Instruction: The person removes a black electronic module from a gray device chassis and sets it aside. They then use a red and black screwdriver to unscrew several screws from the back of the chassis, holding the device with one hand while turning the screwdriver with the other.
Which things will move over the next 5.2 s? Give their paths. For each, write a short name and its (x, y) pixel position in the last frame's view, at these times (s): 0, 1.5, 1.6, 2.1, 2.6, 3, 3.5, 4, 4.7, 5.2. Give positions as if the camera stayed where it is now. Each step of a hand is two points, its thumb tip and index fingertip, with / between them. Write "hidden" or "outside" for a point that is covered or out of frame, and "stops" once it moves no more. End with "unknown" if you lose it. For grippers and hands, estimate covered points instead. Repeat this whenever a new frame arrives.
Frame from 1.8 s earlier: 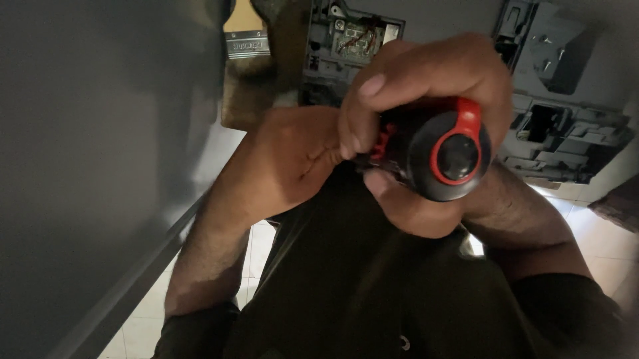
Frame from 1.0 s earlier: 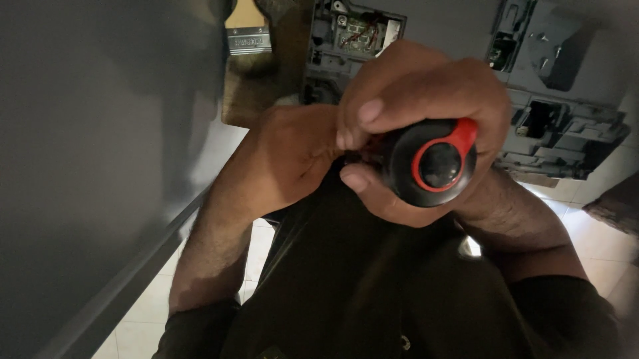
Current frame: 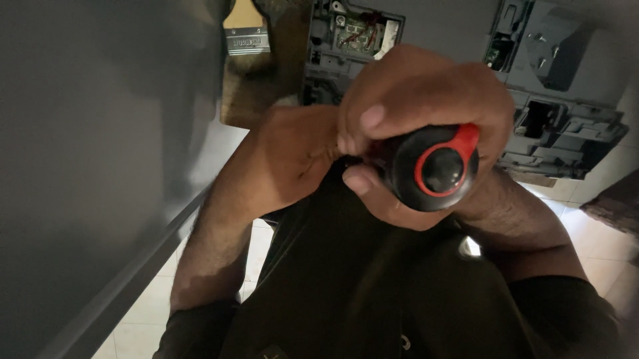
red and black multi-bit screwdriver: (419, 165) (435, 191) (423, 185) (431, 154) (454, 140) (444, 144) (436, 129) (454, 133) (515, 88) (451, 89)
left hand: (326, 140)/(337, 152) (343, 136)/(330, 145) (328, 135)/(323, 147) (348, 137)/(337, 143) (363, 131)/(354, 144) (357, 132)/(355, 136) (359, 129)/(341, 141) (363, 138)/(371, 134) (336, 151)/(309, 108) (341, 141)/(307, 87)
right hand: (341, 167)/(363, 125) (390, 220)/(364, 179) (401, 223)/(359, 182) (383, 213)/(383, 94) (415, 198)/(478, 7) (396, 176)/(369, 129) (413, 182)/(374, 131) (399, 183)/(407, 82) (518, 108)/(531, 30) (379, 133)/(405, 28)

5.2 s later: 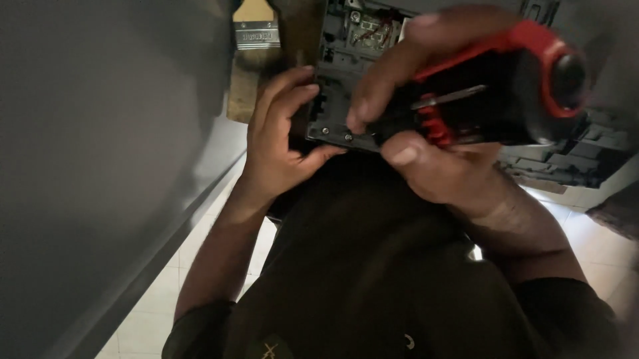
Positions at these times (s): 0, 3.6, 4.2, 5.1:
red and black multi-bit screwdriver: (469, 100) (414, 150) (402, 128) (393, 126)
right hand: (390, 142)/(423, 34) (387, 164)/(418, 89) (377, 164)/(405, 70) (362, 218)/(377, 37)

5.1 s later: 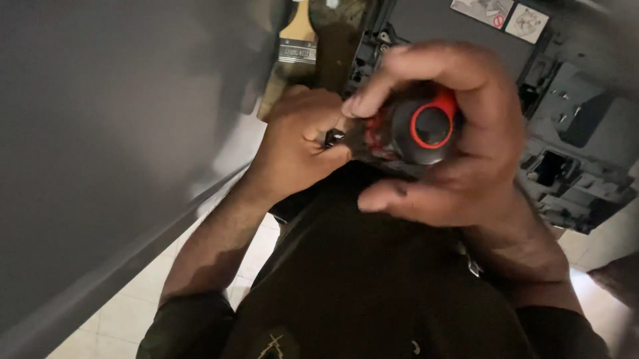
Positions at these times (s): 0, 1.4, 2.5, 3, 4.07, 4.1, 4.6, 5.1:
red and black multi-bit screwdriver: (404, 128) (381, 115) (399, 132) (396, 128) (440, 196) (447, 190) outside outside
left hand: (358, 133)/(342, 140) (359, 124)/(362, 94) (351, 136)/(340, 146) (343, 127)/(344, 132) (335, 182)/(332, 150) (341, 175)/(333, 148) (489, 116)/(483, 112) (567, 98)/(595, 94)
right hand: (367, 204)/(402, 56) (323, 182)/(360, 36) (346, 179)/(385, 29) (337, 194)/(375, 34) (361, 201)/(361, 178) (372, 199)/(374, 172) (583, 161)/outside outside

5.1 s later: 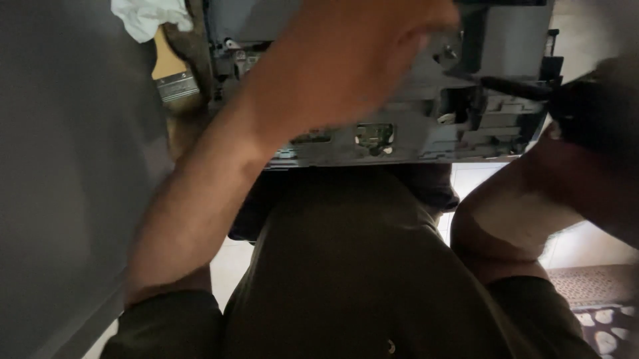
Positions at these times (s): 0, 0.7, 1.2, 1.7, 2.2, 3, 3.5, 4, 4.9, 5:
red and black multi-bit screwdriver: (589, 112) (250, 155) (252, 169) (248, 170) (247, 167) (262, 176) (268, 185) (273, 139) (326, 78) (324, 85)
left hand: (421, 37)/(450, 21) (259, 155)/(261, 170) (262, 158)/(264, 170) (265, 157)/(269, 172) (267, 158)/(270, 169) (263, 158)/(251, 161) (259, 142)/(262, 159) (269, 150)/(267, 162) (270, 160)/(265, 161) (262, 161)/(268, 158)
right hand: outside/(638, 102) (229, 183)/(217, 103) (237, 190)/(206, 113) (234, 194)/(209, 115) (234, 198)/(202, 111) (236, 221)/(195, 106) (247, 234)/(220, 160) (281, 169)/(233, 168) (384, 91)/(289, 68) (371, 93)/(297, 76)

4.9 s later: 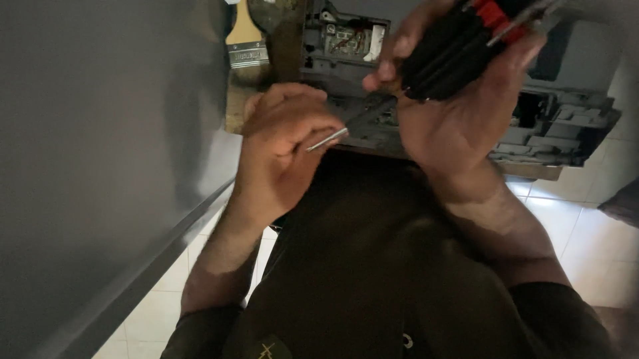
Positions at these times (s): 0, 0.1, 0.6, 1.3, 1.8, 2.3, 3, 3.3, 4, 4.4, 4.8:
red and black multi-bit screwdriver: (464, 40) (460, 48) (428, 77) (421, 81) (407, 76) (468, 72) (403, 90) (395, 97) (403, 100) (403, 106) (403, 116)
left hand: (346, 131)/(341, 132) (345, 129)/(350, 127) (405, 118)/(386, 73) (418, 97)/(411, 34) (388, 86)/(366, 97) (379, 99)/(364, 118) (345, 135)/(345, 139) (334, 129)/(336, 141) (354, 136)/(342, 129) (361, 136)/(342, 135) (358, 131)/(345, 136)
right hand: (537, 54)/(418, 30) (529, 52)/(419, 41) (464, 89)/(401, 71) (447, 106)/(391, 86) (396, 115)/(406, 61) (474, 100)/(459, 61) (431, 121)/(353, 64) (420, 126)/(343, 77) (358, 147)/(375, 62) (388, 169)/(355, 77) (400, 169)/(340, 104)

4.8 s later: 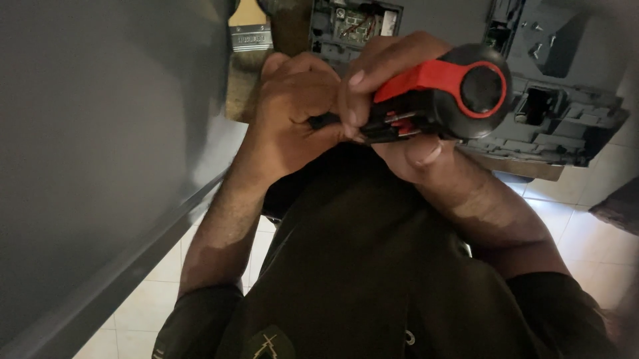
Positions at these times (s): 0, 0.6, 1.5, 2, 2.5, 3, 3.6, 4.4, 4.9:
red and black multi-bit screwdriver: (429, 100) (433, 86) (432, 88) (499, 73) (493, 78) (502, 75) (472, 73) (445, 83) (443, 86)
left hand: (367, 121)/(354, 126) (364, 120)/(353, 125) (362, 113)/(359, 122) (340, 142)/(337, 125) (341, 142)/(338, 130) (356, 130)/(358, 111) (418, 146)/(417, 127) (434, 96)/(427, 48) (422, 85)/(408, 93)
right hand: (425, 155)/(359, 87) (432, 145)/(362, 81) (445, 146)/(360, 92) (480, 79)/(462, 61) (478, 77)/(461, 62) (522, 81)/(490, 54) (501, 95)/(463, 34) (409, 137)/(423, 64) (395, 124)/(446, 65)

